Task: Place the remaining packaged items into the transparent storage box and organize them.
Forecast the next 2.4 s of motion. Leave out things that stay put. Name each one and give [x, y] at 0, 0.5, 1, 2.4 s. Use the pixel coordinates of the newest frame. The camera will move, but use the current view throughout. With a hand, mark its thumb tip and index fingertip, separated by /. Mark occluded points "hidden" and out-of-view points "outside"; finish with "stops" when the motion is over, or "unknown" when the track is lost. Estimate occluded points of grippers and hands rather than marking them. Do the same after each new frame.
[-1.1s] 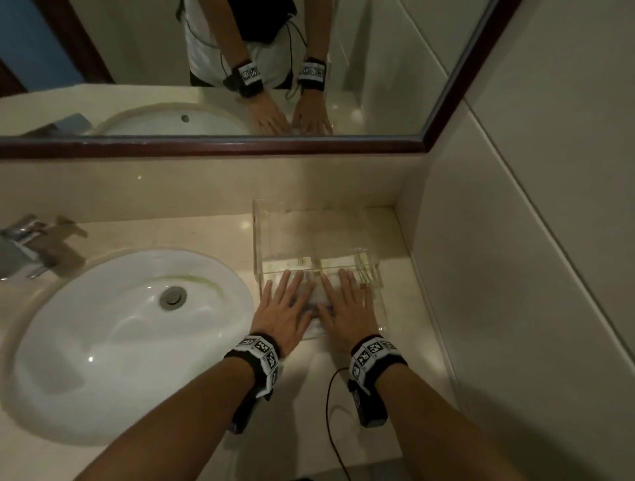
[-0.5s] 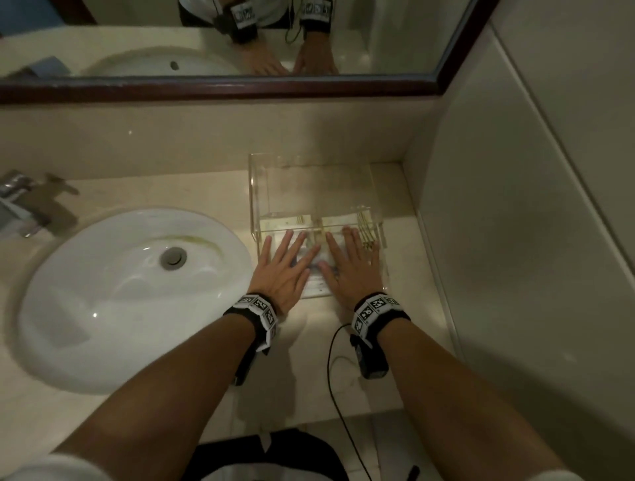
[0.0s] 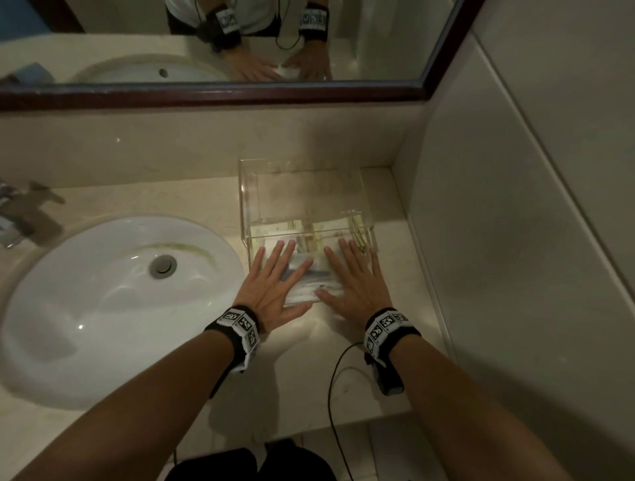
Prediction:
clear acrylic storage box drawer: [313, 261] [313, 261] [311, 247] [303, 201]
white and blue plastic packet: [309, 278] [314, 276] [312, 265] [304, 213]
left hand: [312, 300]/[310, 257] [308, 301]/[309, 258] [304, 289]/[303, 252] [283, 242]/[279, 228]
right hand: [318, 289]/[329, 247] [327, 298]/[330, 252] [327, 279]/[330, 248] [340, 233]/[342, 209]

